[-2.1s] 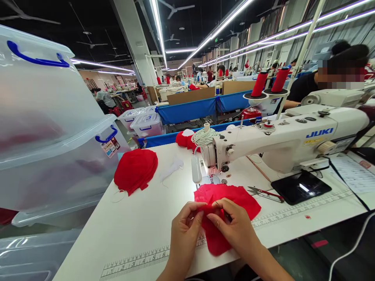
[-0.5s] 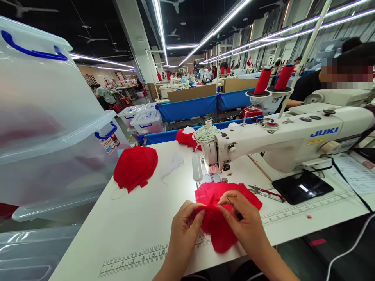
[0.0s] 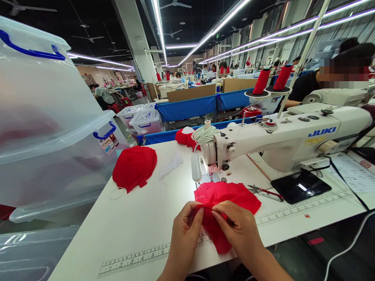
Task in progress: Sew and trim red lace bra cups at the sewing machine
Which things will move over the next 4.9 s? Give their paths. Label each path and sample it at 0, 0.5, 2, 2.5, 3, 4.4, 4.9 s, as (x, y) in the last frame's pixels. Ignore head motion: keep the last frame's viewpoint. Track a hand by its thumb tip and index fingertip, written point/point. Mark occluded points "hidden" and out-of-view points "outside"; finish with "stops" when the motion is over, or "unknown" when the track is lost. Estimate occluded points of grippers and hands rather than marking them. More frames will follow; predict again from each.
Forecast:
red lace bra cup piece: (216, 226) (215, 223) (206, 234) (205, 238) (213, 231) (211, 233) (202, 226)
thin metal pick with dark cord: (229, 219) (235, 215) (227, 222) (225, 228) (233, 219) (228, 210) (226, 216)
left hand: (205, 207)/(205, 215) (199, 210)/(202, 219) (205, 215)/(206, 220) (202, 217)/(203, 221) (209, 213)/(211, 219) (201, 210)/(200, 220) (204, 214)/(202, 222)
right hand: (217, 211)/(212, 215) (217, 211)/(223, 218) (209, 218)/(210, 220) (211, 229)/(213, 234) (217, 215)/(217, 215) (212, 208)/(222, 219) (205, 223)/(206, 209)

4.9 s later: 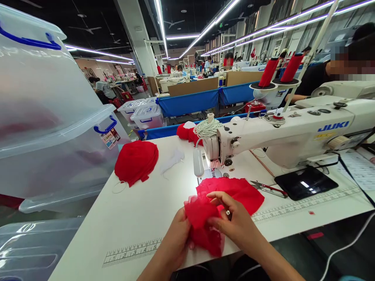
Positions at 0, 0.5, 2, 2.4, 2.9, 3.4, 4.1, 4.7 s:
red lace bra cup piece: (203, 222) (213, 221) (214, 203) (218, 203) (217, 203) (208, 195) stops
thin metal pick with dark cord: (228, 212) (230, 209) (234, 196) (239, 199) (240, 199) (232, 191) (227, 190) (226, 191)
left hand: (206, 210)/(203, 218) (205, 210)/(212, 213) (215, 195)/(218, 195) (217, 196)/(214, 204) (218, 198)/(216, 201) (205, 190)/(205, 195) (208, 187)/(205, 194) (208, 187)/(204, 195)
right hand: (207, 219)/(208, 205) (220, 191)/(221, 205) (222, 185)/(227, 200) (230, 185)/(233, 196) (230, 186)/(235, 202) (219, 183)/(221, 193) (217, 186)/(216, 194) (213, 186)/(215, 194)

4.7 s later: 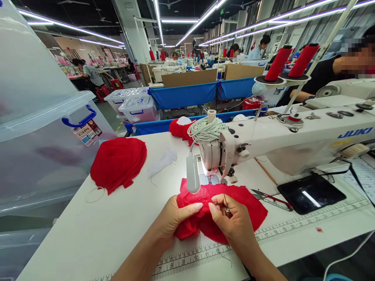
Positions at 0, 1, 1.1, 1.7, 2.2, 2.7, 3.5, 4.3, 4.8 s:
thin metal pick with dark cord: (227, 209) (225, 207) (226, 207) (227, 206) (235, 203) (230, 209) (224, 216) (229, 215) (234, 215)
left hand: (204, 205)/(199, 212) (204, 204)/(198, 211) (204, 204)/(198, 211) (196, 200)/(198, 214) (197, 208)/(192, 218) (205, 209)/(202, 216) (200, 207)/(193, 223) (200, 207)/(201, 214) (198, 208)/(197, 214)
right hand: (211, 203)/(212, 212) (210, 204)/(212, 211) (211, 203)/(213, 212) (213, 200)/(218, 213) (227, 195)/(229, 203) (217, 201)/(224, 210) (208, 209)/(212, 221) (213, 207)/(218, 220) (223, 206)/(224, 217)

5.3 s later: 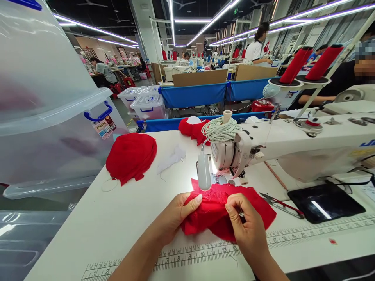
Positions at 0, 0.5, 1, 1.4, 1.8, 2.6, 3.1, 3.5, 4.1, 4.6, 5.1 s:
red lace bra cup piece: (209, 209) (210, 208) (208, 207) (208, 209) (211, 207) (211, 206) (211, 208) (214, 209) (201, 213) (207, 207) (207, 207)
thin metal pick with dark cord: (241, 214) (244, 213) (244, 213) (244, 212) (246, 213) (246, 213) (245, 214) (249, 211) (235, 222) (240, 215) (242, 214)
left hand: (206, 196)/(209, 212) (206, 200)/(201, 210) (198, 190)/(192, 210) (201, 192)/(197, 213) (204, 199)/(205, 207) (206, 201)/(202, 208) (203, 197)/(203, 210) (206, 203)/(197, 216) (189, 183)/(205, 202) (199, 193)/(207, 199) (196, 195)/(203, 201)
right hand: (228, 204)/(230, 213) (231, 203)/(231, 212) (231, 202)/(231, 212) (230, 202)/(230, 209) (233, 202)/(232, 210) (234, 202)/(231, 207) (234, 203)/(232, 210) (237, 201)/(238, 211) (222, 211)/(222, 221) (227, 206)/(230, 221) (228, 205)/(231, 219)

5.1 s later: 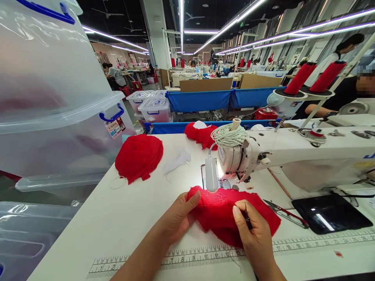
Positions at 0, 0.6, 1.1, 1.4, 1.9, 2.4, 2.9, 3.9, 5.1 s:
red lace bra cup piece: (213, 208) (214, 208) (216, 207) (214, 206) (221, 209) (223, 211) (223, 211) (212, 213) (212, 211)
red-handled thread snips: (287, 214) (287, 214) (287, 214) (287, 214) (287, 214) (287, 214) (287, 214) (233, 246) (212, 234)
thin metal pick with dark cord: (247, 217) (246, 218) (245, 227) (236, 219) (262, 212) (308, 249) (311, 251) hidden hidden
left hand: (205, 195)/(210, 202) (204, 191)/(203, 203) (211, 209)/(209, 213) (215, 213)/(218, 217) (211, 199)/(212, 204) (204, 195)/(202, 200) (204, 202)/(204, 202) (201, 236)/(200, 247) (203, 238)/(200, 245)
right hand: (233, 208)/(236, 222) (236, 208)/(239, 223) (234, 216)/(230, 211) (222, 205)/(217, 209) (250, 207)/(246, 211) (289, 241)/(283, 246) (287, 241)/(275, 239) (244, 263)/(226, 237) (232, 235)/(216, 223)

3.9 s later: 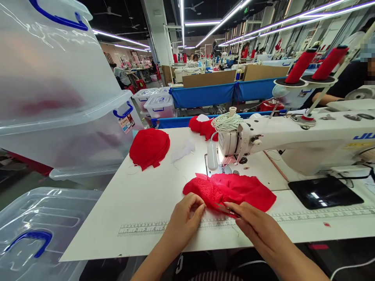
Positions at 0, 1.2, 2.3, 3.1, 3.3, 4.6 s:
red lace bra cup piece: (214, 193) (214, 191) (214, 192) (216, 194) (216, 194) (205, 203)
red-handled thread snips: (229, 209) (213, 202) (212, 203) (282, 177) (283, 176) (270, 178)
right hand: (237, 220)/(224, 204) (229, 203)/(216, 196) (231, 205)/(216, 197) (282, 188)/(278, 174) (299, 186)/(291, 173) (225, 178)/(223, 188)

